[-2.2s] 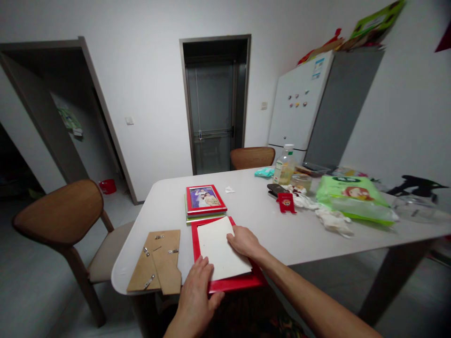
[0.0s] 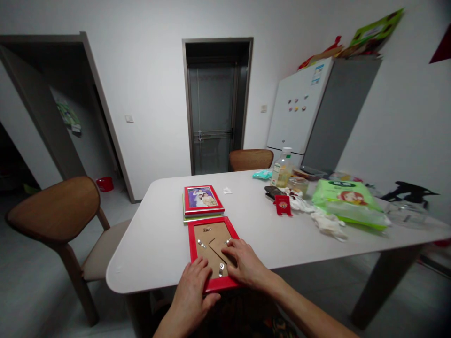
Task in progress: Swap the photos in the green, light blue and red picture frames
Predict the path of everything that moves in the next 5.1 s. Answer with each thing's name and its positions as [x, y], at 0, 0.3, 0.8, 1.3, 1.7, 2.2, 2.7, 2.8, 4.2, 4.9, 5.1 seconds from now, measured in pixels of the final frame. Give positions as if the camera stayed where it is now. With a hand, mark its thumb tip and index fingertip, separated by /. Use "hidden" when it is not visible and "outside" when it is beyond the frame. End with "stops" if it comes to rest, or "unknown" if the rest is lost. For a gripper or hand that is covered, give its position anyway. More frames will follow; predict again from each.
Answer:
red picture frame: [218, 252] [220, 252] [219, 253] [220, 253] [220, 253] [220, 253] [219, 253] [219, 253] [222, 256] [227, 232] [251, 226]
photo of couple in red dress and dark suit: hidden hidden hidden hidden hidden hidden hidden hidden hidden [229, 226] [250, 223]
left hand: [216, 295]/[213, 271] [213, 292]/[212, 276] [214, 292]/[212, 280] [215, 293]/[211, 277] [215, 292]/[212, 275] [214, 293]/[212, 274] [214, 293]/[211, 267] [214, 294]/[212, 266] [227, 305]/[226, 277] [227, 241]/[214, 225] [237, 240]/[226, 221]
right hand: [230, 263]/[222, 253] [236, 246]/[230, 244] [235, 244]/[230, 246] [235, 250]/[229, 249] [224, 278]/[219, 283] [221, 266]/[212, 265] [204, 247]/[200, 250] [204, 250]/[199, 252] [216, 223]/[217, 228] [239, 234]/[236, 227] [262, 219]/[261, 214]

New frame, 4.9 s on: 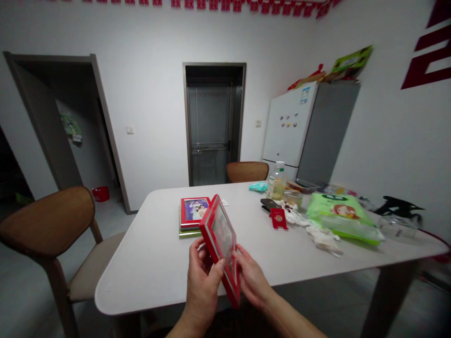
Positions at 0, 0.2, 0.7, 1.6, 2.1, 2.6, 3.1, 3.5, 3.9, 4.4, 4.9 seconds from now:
red picture frame: [221, 246] [246, 239] [262, 243] stops
photo of couple in red dress and dark suit: [223, 239] [245, 236] [261, 241] stops
red picture frame: [197, 210] [197, 210] [197, 210] [196, 212] [197, 239] [203, 270] [205, 268] [201, 268] stops
group photo with purple background: [197, 208] [197, 208] [197, 208] [196, 211] [201, 237] hidden hidden hidden hidden hidden hidden
left hand: [220, 255]/[208, 238] [231, 254]/[221, 234] [254, 273]/[250, 256] [193, 233]/[194, 233] [197, 252]/[195, 242] [221, 306]/[229, 289] [205, 316]/[197, 278] [202, 322]/[199, 295] [201, 322]/[198, 295] [201, 323]/[198, 298] [200, 322]/[200, 293]
right hand: [233, 248]/[231, 240] [258, 232]/[256, 227] [260, 228]/[259, 225] [203, 227]/[200, 224] [210, 231]/[209, 219] [219, 257]/[220, 237] [226, 263]/[219, 255] [218, 253]/[214, 256] [203, 246]/[200, 248] [196, 249]/[193, 242] [189, 257]/[188, 258]

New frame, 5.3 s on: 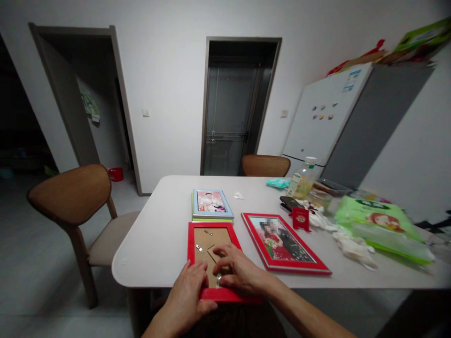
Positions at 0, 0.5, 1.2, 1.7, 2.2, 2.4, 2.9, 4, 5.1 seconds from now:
red picture frame: [219, 260] [219, 260] [222, 262] [223, 261] [222, 253] [226, 254] [227, 261] stops
group photo with purple background: hidden hidden hidden hidden hidden [215, 231] [177, 250] [176, 256] [175, 254]
brown backing board with stand: [215, 255] [215, 254] [182, 245] [164, 257] [143, 259] stops
cream printed paper insert: hidden hidden [223, 259] [223, 259] [215, 246] [207, 232] hidden [154, 254] [154, 254]
left hand: [214, 309]/[212, 279] [211, 306]/[210, 269] [170, 241]/[166, 233] [150, 250]/[148, 243] [235, 278]/[234, 247] [211, 262]/[219, 239] [167, 262]/[160, 246] [178, 286]/[180, 262] [180, 282]/[190, 264]
right hand: [223, 283]/[216, 276] [220, 263]/[212, 250] [226, 243]/[223, 230] [243, 253]/[239, 234] [233, 237]/[236, 218] [233, 237]/[237, 218] [246, 249]/[242, 235] [239, 253]/[236, 239] [240, 252]/[236, 241]

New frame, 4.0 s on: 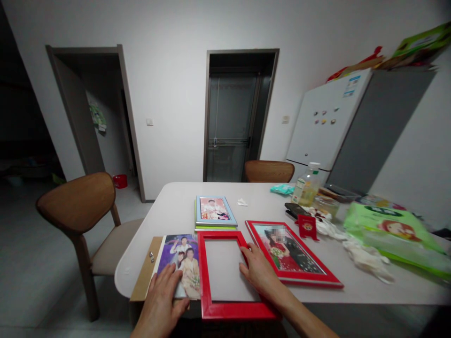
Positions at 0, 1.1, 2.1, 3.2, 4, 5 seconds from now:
group photo with purple background: [180, 266] [179, 265] [211, 231] [215, 229] [231, 265] [226, 268]
cream printed paper insert: [158, 261] [158, 261] [158, 261] [158, 261] [158, 261] [178, 264]
left hand: [181, 298]/[183, 273] [183, 294]/[194, 274] [180, 222]/[184, 223] [201, 246]/[203, 234] [219, 298]/[215, 268] [184, 280]/[181, 257]
right hand: [244, 263]/[241, 249] [245, 263]/[241, 251] [236, 238]/[229, 234] unknown

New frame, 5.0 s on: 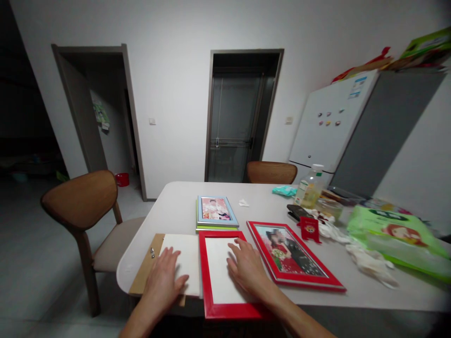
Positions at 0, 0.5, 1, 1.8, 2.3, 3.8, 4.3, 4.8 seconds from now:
brown backing board with stand: [147, 266] [147, 266] [147, 266] [147, 266] [147, 266] [232, 269] stops
cream printed paper insert: [180, 263] [179, 263] [208, 235] [230, 270] [230, 269] hidden hidden hidden
left hand: [186, 279]/[183, 256] [168, 265]/[167, 245] [204, 253]/[203, 232] [235, 332]/[232, 289] [231, 333]/[232, 291] [230, 307]/[228, 279] [239, 327]/[228, 280] [231, 333]/[225, 282]
right hand: [230, 259]/[228, 247] [194, 282]/[195, 277] [206, 242]/[201, 238] [238, 252]/[232, 234] [237, 249]/[232, 231] [258, 296]/[243, 278] stops

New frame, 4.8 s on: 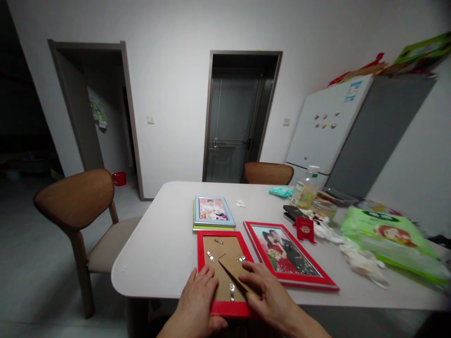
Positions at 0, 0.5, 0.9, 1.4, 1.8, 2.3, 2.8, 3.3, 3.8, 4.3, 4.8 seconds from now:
left hand: [225, 332]/[220, 281] [232, 332]/[227, 284] [233, 328]/[227, 284] [233, 327]/[226, 283] [230, 327]/[224, 283] [229, 328]/[223, 286] [230, 329]/[223, 288] [227, 327]/[223, 279] [228, 327]/[223, 281] [230, 325]/[225, 285] [222, 325]/[222, 289]
right hand: [251, 293]/[237, 280] [241, 282]/[234, 275] [242, 261]/[239, 265] [237, 274]/[230, 272] [232, 286]/[225, 289] [236, 289]/[226, 291] [233, 291]/[230, 295] [227, 285]/[226, 288] [225, 276]/[221, 278] [223, 273]/[216, 267] [224, 267]/[218, 256]

